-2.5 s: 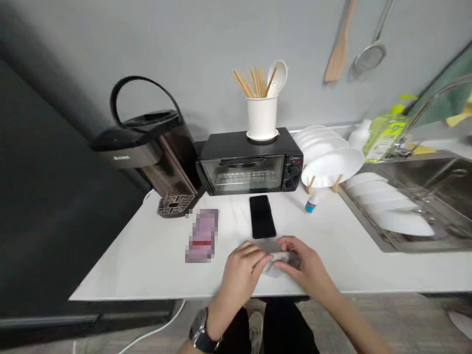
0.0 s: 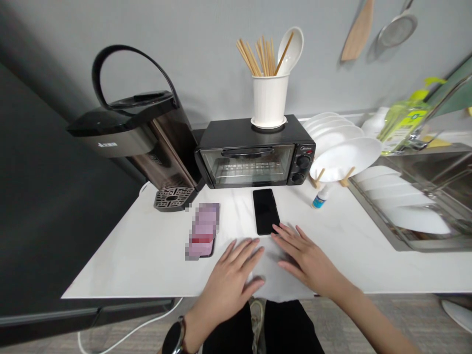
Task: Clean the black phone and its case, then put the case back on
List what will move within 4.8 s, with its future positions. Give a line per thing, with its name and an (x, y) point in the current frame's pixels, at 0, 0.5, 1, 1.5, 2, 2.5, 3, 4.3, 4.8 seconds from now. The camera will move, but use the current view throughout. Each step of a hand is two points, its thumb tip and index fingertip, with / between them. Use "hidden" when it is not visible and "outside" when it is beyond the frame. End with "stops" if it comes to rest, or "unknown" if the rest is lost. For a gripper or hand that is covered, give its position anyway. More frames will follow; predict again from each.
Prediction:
small spray bottle with blue label: (321, 198) (321, 198) (321, 198) (321, 198) (321, 198) (321, 198) (321, 198) (396, 329) (315, 239)
left hand: (261, 282)/(267, 251) (257, 287)/(267, 256) (253, 284)/(264, 253) (256, 288)/(268, 253) (262, 265)/(264, 230) (258, 291)/(261, 244) (263, 257)/(267, 227) (229, 342)/outside (253, 186)/(253, 203)
right hand: (281, 262)/(270, 237) (276, 260)/(268, 236) (287, 276)/(278, 244) (293, 282)/(285, 247) (281, 263)/(275, 231) (289, 277)/(282, 239) (320, 207)/(331, 194) (369, 326)/(360, 311) (311, 230)/(298, 230)

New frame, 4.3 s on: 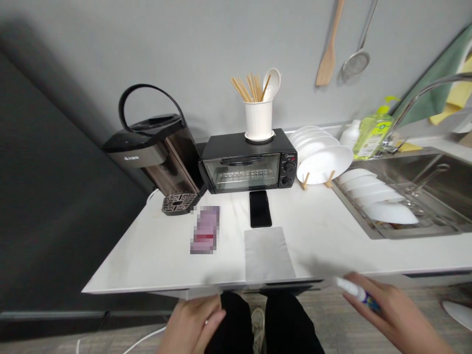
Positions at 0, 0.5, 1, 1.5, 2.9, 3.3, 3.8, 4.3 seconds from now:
small spray bottle with blue label: (363, 296) (296, 226) (280, 202) (277, 215) (274, 227) (276, 227) stops
left hand: (228, 309)/(217, 326) (248, 188)/(248, 203) (254, 188)/(253, 197) (252, 187)/(251, 196) (255, 187)/(254, 195) stops
right hand: (344, 298)/(338, 288) (293, 220)/(285, 222) (291, 190)/(284, 216) (268, 221)/(276, 220) (269, 236)/(269, 224) stops

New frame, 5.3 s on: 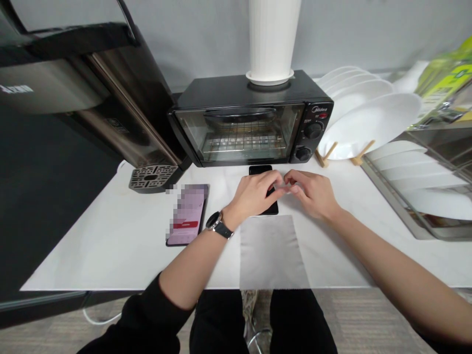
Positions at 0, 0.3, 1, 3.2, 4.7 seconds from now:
small spray bottle with blue label: (291, 188) (292, 189) (325, 175) (344, 175) (344, 175)
black phone: (263, 190) (263, 190) (263, 190) (284, 181) (283, 170)
translucent phone case with black rim: hidden hidden hidden (282, 182) (281, 172)
left hand: (288, 189)/(277, 189) (291, 197)/(273, 195) (272, 175)/(268, 176) (275, 198)/(273, 171) (279, 193)/(271, 153)
right hand: (287, 187)/(286, 187) (283, 189)/(285, 188) (339, 153)/(321, 170) (298, 156)/(282, 169) (308, 153)/(285, 148)

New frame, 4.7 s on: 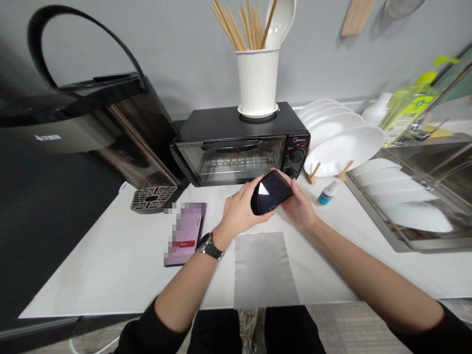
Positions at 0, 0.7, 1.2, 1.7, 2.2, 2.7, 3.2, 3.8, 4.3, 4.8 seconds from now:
gray cleaning cloth: (264, 268) (264, 268) (264, 268) (264, 268) (264, 268) (264, 268) (315, 240) (271, 239) (279, 237) (292, 240)
black phone: (271, 193) (268, 193) (235, 184) (262, 202) stops
translucent phone case with black rim: (271, 193) (270, 195) (281, 217) (281, 220) (273, 219) (256, 239) (253, 253) (278, 249) (273, 253) (275, 254)
left hand: (271, 211)/(262, 176) (270, 211)/(262, 179) (244, 194)/(235, 163) (265, 215)/(267, 191) (266, 203)/(271, 190) (250, 262)/(235, 226) (249, 274)/(236, 237) (261, 274)/(253, 225) (267, 275)/(256, 225) (268, 279)/(261, 228)
right hand: (292, 177)/(274, 172) (284, 181)/(279, 182) (290, 179)/(289, 181) (291, 181)/(288, 185) (280, 186)/(277, 188) (278, 219)/(280, 200) (330, 238)/(335, 246) (260, 280)/(262, 248) (275, 271)/(280, 239) (292, 263)/(292, 236)

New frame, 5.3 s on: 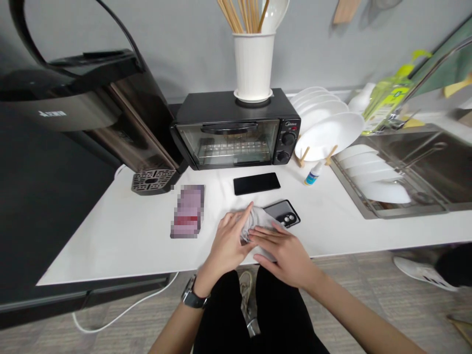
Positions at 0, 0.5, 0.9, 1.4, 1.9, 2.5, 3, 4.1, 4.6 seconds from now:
gray cleaning cloth: (256, 225) (268, 211) (270, 221) (259, 226) (279, 220) (281, 219) (259, 226) (278, 215) (280, 219)
translucent phone case with black rim: (274, 216) (263, 224) (271, 222) (274, 220) (261, 226) (265, 226) (277, 222) (263, 226) (265, 227)
right hand: (254, 259)/(247, 240) (251, 237)/(265, 211) (270, 251)/(263, 234) (237, 260)/(242, 232) (264, 234)/(274, 212) (281, 239)/(280, 218) (255, 259)/(251, 239) (275, 241)/(278, 218) (282, 250)/(278, 227)

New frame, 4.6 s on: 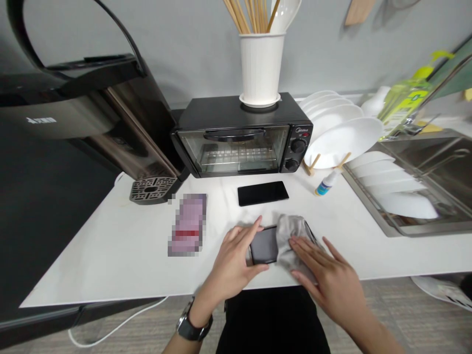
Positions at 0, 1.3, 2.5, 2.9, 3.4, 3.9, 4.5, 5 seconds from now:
gray cleaning cloth: (291, 236) (288, 232) (279, 242) (261, 243) (277, 234) (296, 233) stops
translucent phone case with black rim: (274, 244) (273, 242) (284, 243) (289, 239) (285, 241) (281, 243) stops
right hand: (294, 271)/(288, 244) (293, 268)/(288, 244) (288, 276)/(282, 252) (249, 285)/(254, 250) (262, 266)/(267, 237) (289, 255)/(293, 232) (288, 254)/(290, 232) (298, 259)/(296, 236)

